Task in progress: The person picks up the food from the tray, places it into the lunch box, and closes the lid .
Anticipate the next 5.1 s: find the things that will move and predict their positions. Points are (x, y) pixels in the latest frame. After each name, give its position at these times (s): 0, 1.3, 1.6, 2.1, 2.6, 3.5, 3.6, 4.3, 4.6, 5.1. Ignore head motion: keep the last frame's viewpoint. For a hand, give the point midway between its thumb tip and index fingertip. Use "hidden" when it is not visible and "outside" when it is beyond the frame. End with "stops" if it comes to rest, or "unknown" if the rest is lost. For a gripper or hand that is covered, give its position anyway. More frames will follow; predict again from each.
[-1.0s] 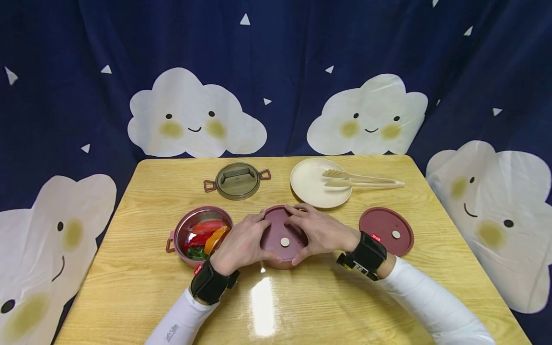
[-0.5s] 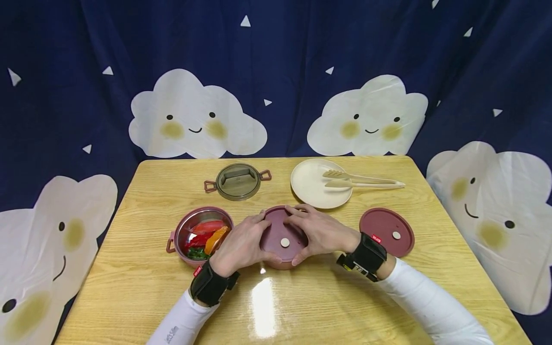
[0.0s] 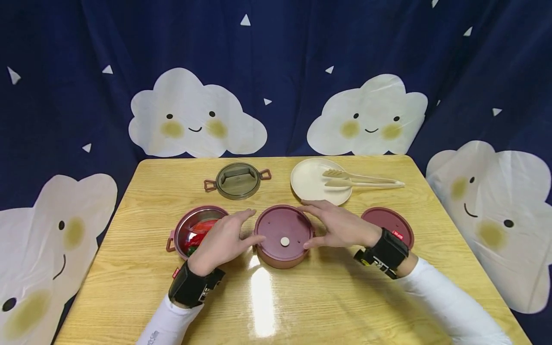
maroon round lid with white valve: (388, 226) (388, 226) (388, 226) (386, 231) (384, 228) (355, 208) (350, 207) (284, 208) (262, 213) (233, 223)
left hand: (263, 225) (180, 226) stops
right hand: (303, 226) (391, 206) (394, 213) (400, 217) (399, 215) (368, 192) (362, 190) (299, 188) (277, 192) (248, 198)

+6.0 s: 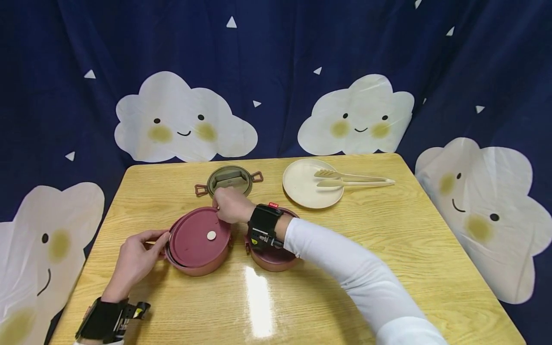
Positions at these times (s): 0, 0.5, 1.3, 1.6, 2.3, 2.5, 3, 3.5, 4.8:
left hand: (174, 234) (175, 234) (175, 233) (175, 233) (193, 239) (194, 242) (195, 245) (195, 246) (184, 233)
right hand: (221, 213) (221, 215) (215, 220) (216, 218) (202, 239) (203, 242) (204, 244) (204, 242) (202, 236)

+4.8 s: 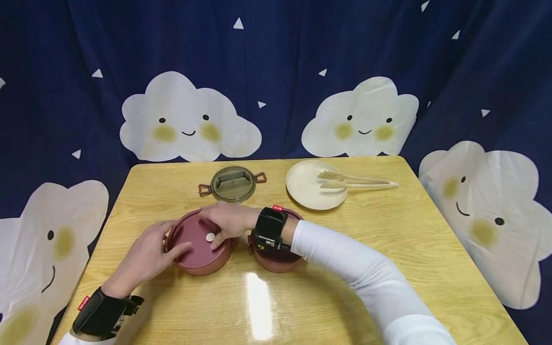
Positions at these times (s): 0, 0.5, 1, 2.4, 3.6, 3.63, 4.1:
maroon round lid with white valve: (199, 240) (199, 240) (200, 239) (207, 223) (271, 222) (273, 222) (284, 222)
maroon steel-lined lunch box tier with vegetables: (201, 247) (200, 246) (200, 246) (209, 231) (271, 230) (273, 230) (284, 231)
left hand: (189, 233) (178, 237) (177, 238) (181, 223) (244, 221) (245, 221) (257, 221)
right hand: (206, 235) (220, 227) (221, 227) (230, 204) (293, 204) (294, 204) (304, 207)

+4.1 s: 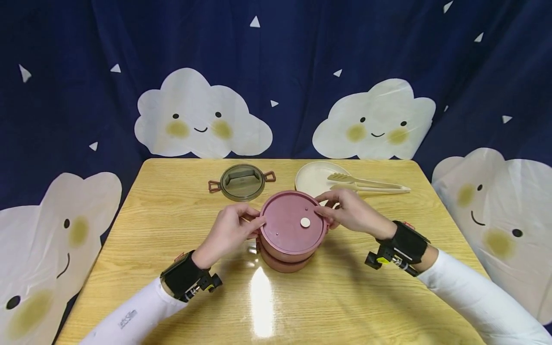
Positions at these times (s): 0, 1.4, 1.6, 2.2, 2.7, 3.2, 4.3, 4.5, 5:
left hand: (267, 220) (265, 219) (258, 216) (252, 229) (255, 234) (256, 235) (258, 238) stops
right hand: (314, 208) (315, 210) (320, 208) (325, 228) (321, 232) (327, 232) (322, 240) stops

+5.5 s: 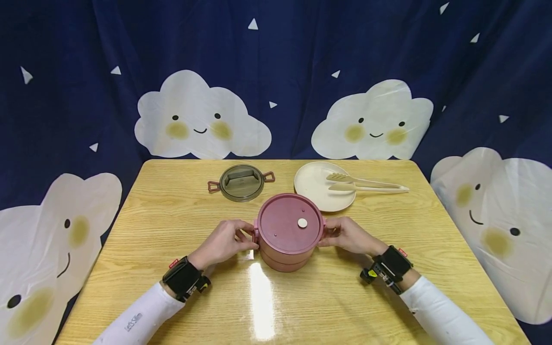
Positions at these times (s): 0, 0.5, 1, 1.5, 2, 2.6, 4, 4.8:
left hand: (260, 241) (261, 240) (254, 223) (258, 219) (265, 228) (256, 234) stops
right hand: (317, 240) (318, 241) (328, 225) (325, 216) (317, 219) (317, 227) stops

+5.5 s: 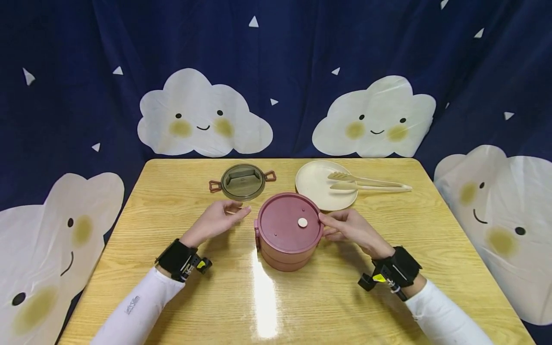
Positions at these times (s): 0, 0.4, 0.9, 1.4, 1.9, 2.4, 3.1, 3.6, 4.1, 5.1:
smoky transparent lid with handle and clasps: (242, 182) (242, 182) (242, 182) (244, 181) (244, 181) (242, 178) (242, 172) (250, 179) (270, 201) (291, 220)
left hand: (249, 207) (240, 190) (245, 178) (250, 174) (253, 174) (252, 171) (253, 165) (264, 173) (286, 195) (308, 216)
right hand: (320, 219) (321, 219) (322, 219) (322, 218) (322, 219) (322, 219) (322, 219) (322, 219) (323, 220) (345, 219)

